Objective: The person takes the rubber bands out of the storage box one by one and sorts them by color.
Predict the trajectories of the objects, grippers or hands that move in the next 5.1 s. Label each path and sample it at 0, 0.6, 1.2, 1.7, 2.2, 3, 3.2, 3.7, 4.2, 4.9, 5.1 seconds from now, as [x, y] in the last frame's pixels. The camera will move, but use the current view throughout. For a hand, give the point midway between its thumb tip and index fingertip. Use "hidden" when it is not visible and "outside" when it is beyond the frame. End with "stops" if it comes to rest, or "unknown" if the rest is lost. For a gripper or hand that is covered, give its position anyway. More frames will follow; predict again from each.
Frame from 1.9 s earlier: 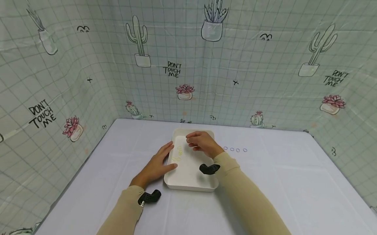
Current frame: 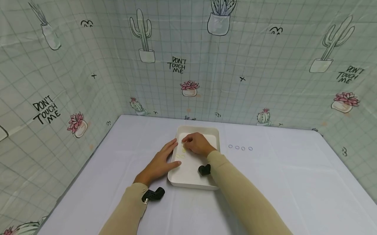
yellow rubber band: [184, 147] [185, 147] [187, 142] [189, 137] [198, 137] [217, 142] [222, 143] [230, 147] [232, 150] stops
right hand: [185, 143] [186, 143] [188, 140] [190, 135] [199, 136] [218, 140] [223, 141] [231, 144] [233, 148] [231, 151] [232, 150]

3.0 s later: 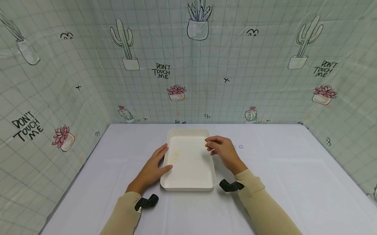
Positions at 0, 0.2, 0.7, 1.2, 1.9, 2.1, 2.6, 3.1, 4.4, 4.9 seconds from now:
yellow rubber band: [206, 143] [211, 144] [219, 146] [222, 149] [220, 151] [220, 151] [220, 152] stops
right hand: [207, 141] [212, 141] [221, 144] [223, 147] [222, 151] [222, 150] [222, 151] [221, 151] [224, 146] [219, 140]

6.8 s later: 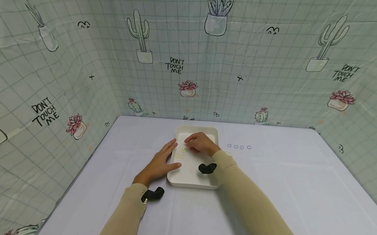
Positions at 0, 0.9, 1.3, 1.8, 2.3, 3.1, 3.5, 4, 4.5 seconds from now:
yellow rubber band: [183, 150] [183, 149] [185, 148] [187, 145] [189, 141] [202, 134] [211, 138] [223, 143] [236, 145]
right hand: [187, 144] [186, 147] [187, 148] [189, 144] [191, 140] [203, 132] [212, 138] [226, 141] [237, 144]

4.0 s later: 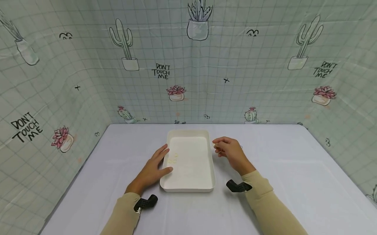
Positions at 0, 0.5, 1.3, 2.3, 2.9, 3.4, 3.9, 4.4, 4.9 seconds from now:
yellow rubber band: [213, 144] [226, 146] [230, 150] [227, 153] stops
right hand: [216, 142] [227, 144] [232, 148] [228, 152] [227, 151] [228, 151] stops

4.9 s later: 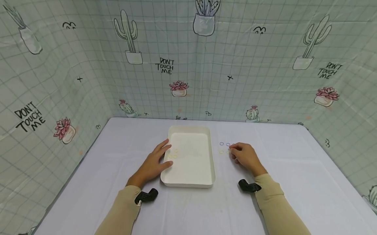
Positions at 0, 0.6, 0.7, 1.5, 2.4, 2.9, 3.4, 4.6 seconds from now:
right hand: [231, 149] [228, 144] [227, 143] [214, 136] [191, 135] [183, 140] [180, 145] [179, 149]

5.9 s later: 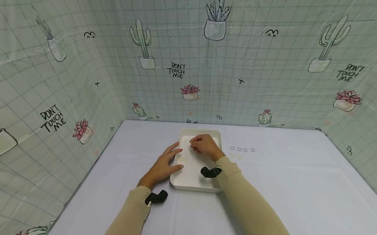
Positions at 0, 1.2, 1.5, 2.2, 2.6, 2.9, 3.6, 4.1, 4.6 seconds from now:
yellow rubber band: [191, 144] [221, 147] [231, 149] [244, 150] [247, 151] [247, 153] [247, 154] stops
right hand: [193, 143] [223, 145] [231, 147] [245, 149] [248, 149] [248, 150] [248, 152] stops

